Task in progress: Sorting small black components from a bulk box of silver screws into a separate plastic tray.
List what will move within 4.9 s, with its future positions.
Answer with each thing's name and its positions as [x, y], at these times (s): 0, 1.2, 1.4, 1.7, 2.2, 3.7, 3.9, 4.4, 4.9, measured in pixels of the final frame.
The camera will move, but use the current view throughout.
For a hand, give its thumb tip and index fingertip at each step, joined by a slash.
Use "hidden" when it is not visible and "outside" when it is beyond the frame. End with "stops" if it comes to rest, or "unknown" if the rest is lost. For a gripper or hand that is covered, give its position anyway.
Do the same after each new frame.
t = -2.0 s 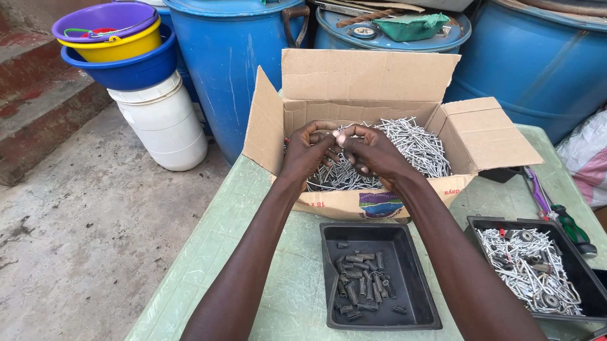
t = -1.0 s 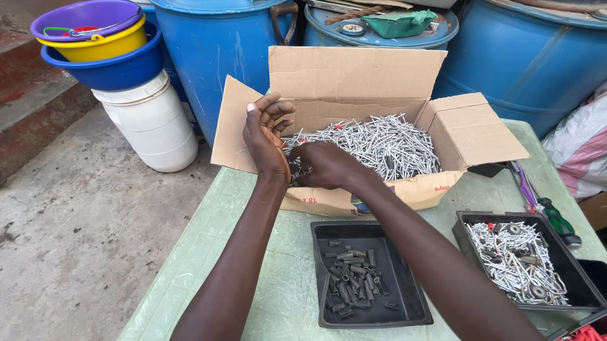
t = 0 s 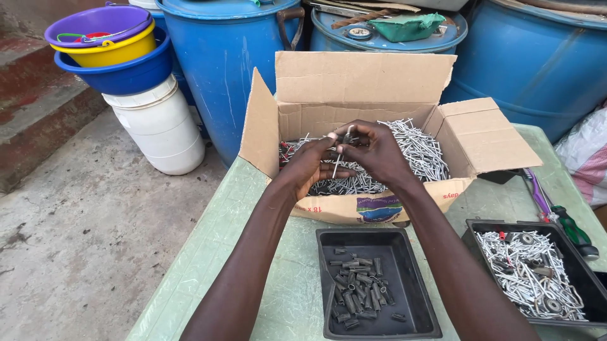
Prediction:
few black plastic sleeves: [343, 141] [324, 159] [320, 156] [316, 149] [323, 147] [334, 142] [320, 144] [313, 135] [318, 129]
left hand: [337, 132]/[351, 140] [324, 141]/[339, 146] [320, 143]/[333, 140] [307, 141]/[320, 129] [321, 138]/[331, 128] [328, 139]/[330, 136] [320, 136]/[324, 136] [324, 134]/[323, 130] [324, 137]/[324, 125]
right hand: [337, 149]/[335, 130] [369, 131]/[362, 131] [354, 144]/[349, 140] [334, 151]/[333, 144] [320, 159]/[325, 155] [339, 137]/[337, 141] [360, 131]/[354, 138] [345, 142]/[343, 142] [326, 184]/[320, 182]

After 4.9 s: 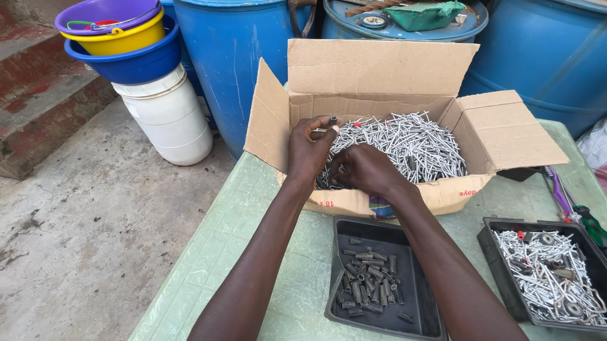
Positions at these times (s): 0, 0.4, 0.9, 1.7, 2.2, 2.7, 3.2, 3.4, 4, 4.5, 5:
few black plastic sleeves: [331, 121] [369, 140] [368, 137] hidden hidden hidden hidden hidden hidden hidden hidden
handful of black plastic sleeves: hidden hidden hidden hidden [416, 162] [385, 144] [382, 150] [401, 145] [370, 149] [389, 140] [390, 144]
left hand: [337, 129]/[338, 117] [338, 130]/[338, 116] [356, 153]/[353, 116] [345, 140]/[342, 124] [345, 141]/[346, 127] [377, 159]/[385, 145] [368, 156]/[369, 147] [364, 160]/[366, 153] [364, 156]/[372, 141] [340, 138]/[350, 125] [362, 159]/[370, 148]
right hand: [337, 178]/[331, 176] [372, 124]/[363, 127] [359, 135]/[358, 127] [418, 169]/[401, 156] [417, 158]/[414, 154] [381, 142]/[380, 131] [378, 139]/[376, 140] [399, 128]/[397, 127] [367, 148]/[364, 132] [382, 138]/[387, 133] [380, 141]/[385, 114]

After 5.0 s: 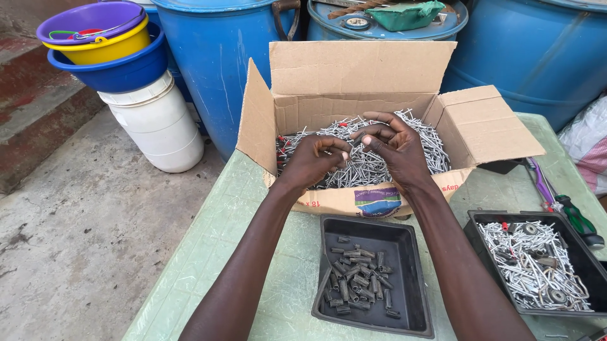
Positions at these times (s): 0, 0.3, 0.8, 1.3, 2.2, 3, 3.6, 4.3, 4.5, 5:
handful of black plastic sleeves: [372, 141] [383, 135] [370, 137] [356, 139] hidden hidden [364, 141] [362, 139] stops
left hand: [346, 157]/[354, 147] [312, 138]/[325, 118] [303, 127]/[312, 109] [337, 144]/[341, 135] [328, 144]/[333, 133] [304, 112]/[301, 108] [314, 125]/[315, 112] [286, 114]/[292, 99] [285, 113]/[291, 100] [333, 134]/[339, 131]
right hand: [362, 139]/[366, 112] [385, 123]/[373, 114] [317, 166]/[318, 167] [345, 138]/[341, 133] [380, 127]/[374, 122] [296, 165]/[299, 164] [357, 119]/[351, 116] [298, 171]/[292, 168] [300, 167]/[296, 162] [338, 138]/[335, 121]

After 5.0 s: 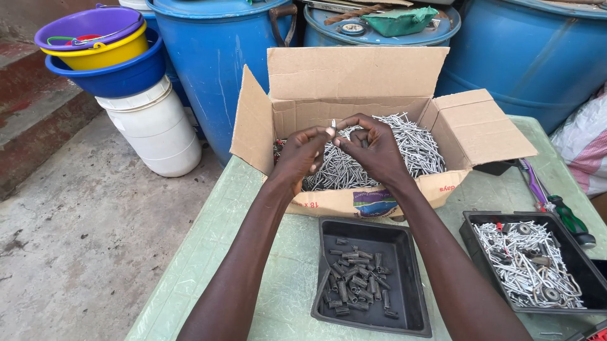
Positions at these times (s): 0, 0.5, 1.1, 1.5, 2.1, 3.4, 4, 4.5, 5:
handful of black plastic sleeves: [357, 139] [359, 145] [364, 138] [373, 140] [344, 140] [338, 141] hidden hidden [335, 130]
left hand: [331, 137]/[337, 134] [336, 146]/[345, 145] [337, 148]/[338, 142] [325, 136]/[324, 130] [288, 108]/[292, 101] [301, 118]/[304, 101] [292, 114]/[297, 99] [291, 114]/[296, 99] [304, 121]/[302, 103]
right hand: [336, 141]/[333, 125] [343, 137]/[338, 137] [349, 134]/[346, 126] [366, 120]/[360, 126] [337, 116]/[331, 126] [323, 108]/[324, 131] [308, 156]/[306, 150] [316, 116]/[322, 128] [322, 125]/[316, 125]

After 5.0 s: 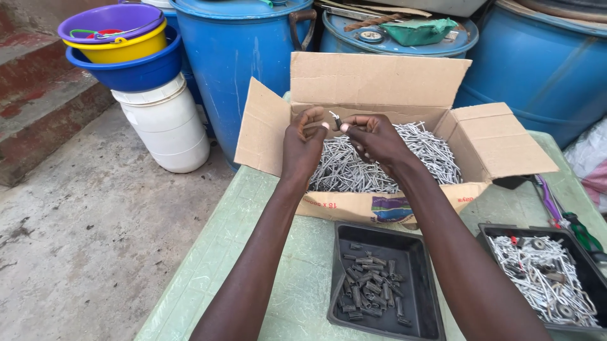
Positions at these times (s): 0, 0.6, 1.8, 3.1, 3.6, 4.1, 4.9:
handful of black plastic sleeves: [355, 135] [389, 157] [379, 158] [407, 159] [406, 162] [404, 162] [396, 163]
left hand: [324, 126]/[324, 108] [370, 163]/[375, 156] [360, 166]/[360, 149] [317, 166]/[326, 166] [322, 169]/[334, 168] [340, 167]/[345, 160] [351, 140]/[358, 122]
right hand: [342, 130]/[335, 130] [366, 147]/[365, 145] [363, 152]/[361, 149] [394, 134]/[386, 144] [391, 136]/[384, 145] [390, 137]/[382, 143] [385, 142]/[375, 143]

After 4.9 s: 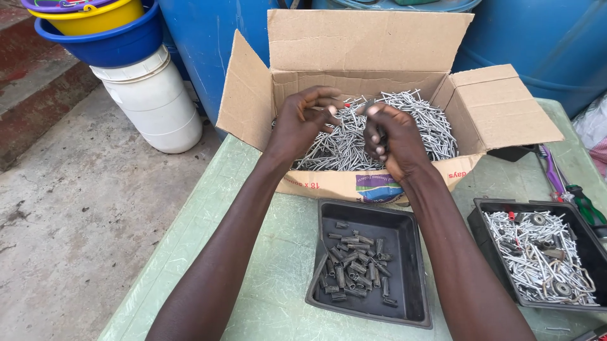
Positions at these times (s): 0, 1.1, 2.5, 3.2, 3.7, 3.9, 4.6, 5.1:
handful of black plastic sleeves: [379, 134] [382, 135] [363, 136] [398, 129] [356, 254] stops
left hand: [334, 110]/[341, 90] [316, 154]/[325, 156] [338, 112]/[347, 90] [332, 115]/[330, 69] [328, 121]/[320, 94] [331, 112]/[322, 94] [337, 127]/[348, 123] [403, 142]/[418, 139]
right hand: [371, 112]/[360, 114] [379, 104]/[363, 121] [348, 123]/[341, 126] [389, 100]/[375, 114] [361, 215]/[345, 210] [372, 203]/[348, 214] [388, 252]/[399, 272] [386, 262]/[382, 272]

